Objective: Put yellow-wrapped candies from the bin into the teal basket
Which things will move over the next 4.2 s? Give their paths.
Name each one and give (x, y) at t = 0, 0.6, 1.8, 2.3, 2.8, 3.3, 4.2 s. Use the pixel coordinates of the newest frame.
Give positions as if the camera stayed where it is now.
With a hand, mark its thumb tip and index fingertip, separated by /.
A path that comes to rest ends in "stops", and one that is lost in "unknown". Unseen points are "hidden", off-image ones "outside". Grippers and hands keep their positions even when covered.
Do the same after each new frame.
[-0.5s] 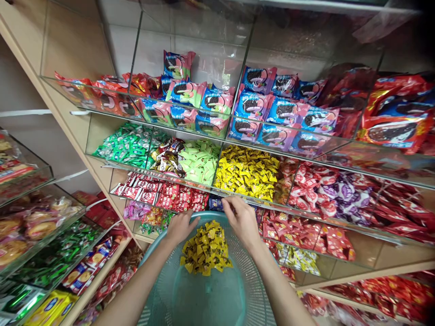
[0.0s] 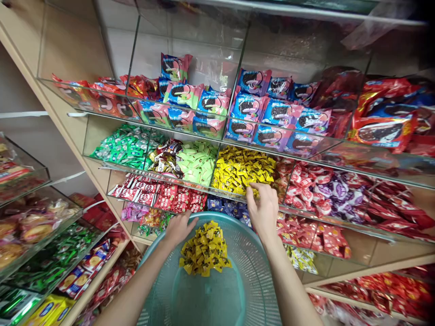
right hand: (249, 190)/(248, 186) (241, 191)/(242, 187) (212, 217)/(213, 224) (214, 217)/(225, 229) (216, 216)/(227, 230) (213, 222)/(224, 234) (213, 222)/(223, 233)

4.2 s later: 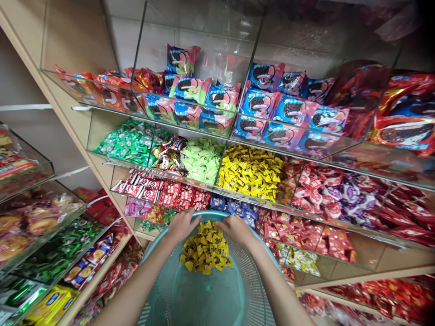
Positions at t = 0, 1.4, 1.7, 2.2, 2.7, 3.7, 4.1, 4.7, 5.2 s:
teal plastic basket: (209, 282) (209, 273) (208, 268) (207, 269) (203, 277) (204, 274) (202, 274) (203, 273) (204, 270)
yellow-wrapped candy: hidden hidden hidden hidden (242, 181) (243, 179) (227, 205) (214, 225) (217, 224)
right hand: (217, 221)/(227, 233) (242, 190)/(246, 199) (247, 186)/(247, 187) (238, 182)/(242, 181) (244, 181)/(244, 182) (246, 177)/(246, 178) (233, 207)/(231, 209) (217, 224)/(217, 227) (220, 222)/(220, 228)

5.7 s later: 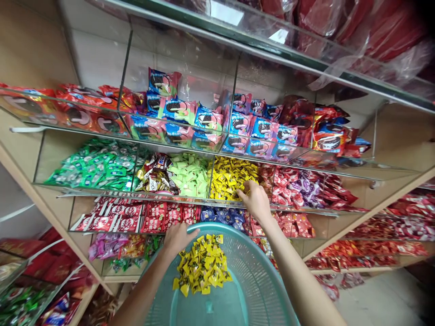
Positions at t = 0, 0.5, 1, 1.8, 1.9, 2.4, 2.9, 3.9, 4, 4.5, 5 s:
yellow-wrapped candy: hidden (236, 194) (223, 206) (209, 238) hidden hidden hidden hidden hidden hidden hidden
yellow-wrapped candy: hidden hidden hidden hidden hidden hidden (233, 192) (231, 191) (233, 189) (225, 220) (212, 239)
right hand: (239, 189)/(243, 187) (236, 195)/(238, 192) (225, 211)/(223, 206) (211, 236)/(208, 232) (213, 227)/(210, 225) (229, 195)/(231, 191) (233, 193)/(235, 196) (231, 190)/(236, 197) (236, 186)/(238, 193) (229, 215)/(229, 219) (213, 232)/(217, 239)

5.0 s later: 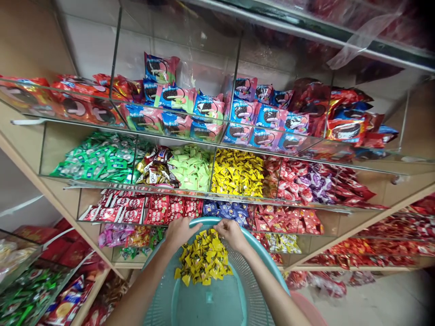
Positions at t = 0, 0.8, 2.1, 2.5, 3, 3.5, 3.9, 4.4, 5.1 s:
yellow-wrapped candy: hidden hidden hidden hidden (239, 182) (247, 191) (214, 224) (214, 232) hidden
right hand: (215, 225)/(218, 232) (224, 208)/(225, 219) (232, 189)/(234, 183) (232, 187)/(236, 183) (242, 178)/(240, 184) (249, 191)/(244, 193) (218, 222)/(218, 232) (217, 229)/(218, 236) (236, 193)/(236, 203)

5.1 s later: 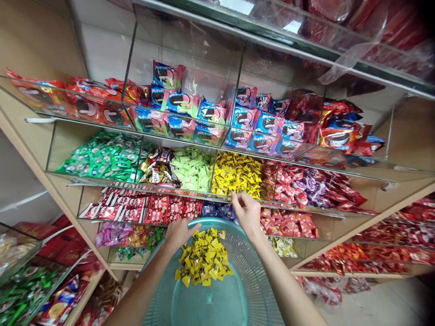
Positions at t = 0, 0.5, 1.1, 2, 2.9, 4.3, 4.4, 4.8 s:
yellow-wrapped candy: hidden hidden (234, 188) (206, 232) (208, 233) hidden hidden hidden
yellow-wrapped candy: hidden hidden hidden hidden hidden (226, 189) (226, 196) (213, 235)
right hand: (235, 194)/(235, 204) (230, 186)/(234, 184) (236, 187)/(235, 188) (211, 229)/(207, 232) (213, 227)/(213, 230) (228, 190)/(227, 190) (229, 201)/(227, 199) (218, 235)/(217, 235)

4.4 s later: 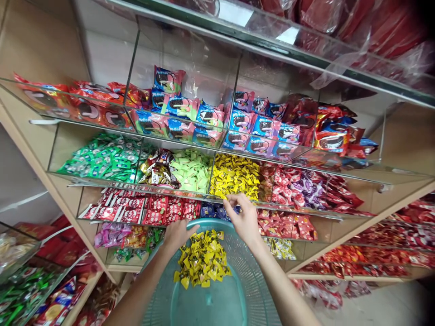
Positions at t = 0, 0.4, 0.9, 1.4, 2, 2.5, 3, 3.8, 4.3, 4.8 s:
yellow-wrapped candy: (224, 197) (211, 236) (211, 235) hidden hidden hidden hidden hidden hidden hidden
yellow-wrapped candy: hidden hidden hidden hidden hidden (225, 191) (226, 191) (209, 230) (203, 244) hidden
right hand: (226, 202)/(225, 200) (216, 236)/(215, 236) (216, 230)/(215, 232) (233, 189)/(230, 192) (224, 194)/(228, 191) (225, 194)/(226, 195) (227, 190)/(228, 192) (212, 231)/(213, 231) (205, 250)/(205, 250) (206, 228)/(207, 232)

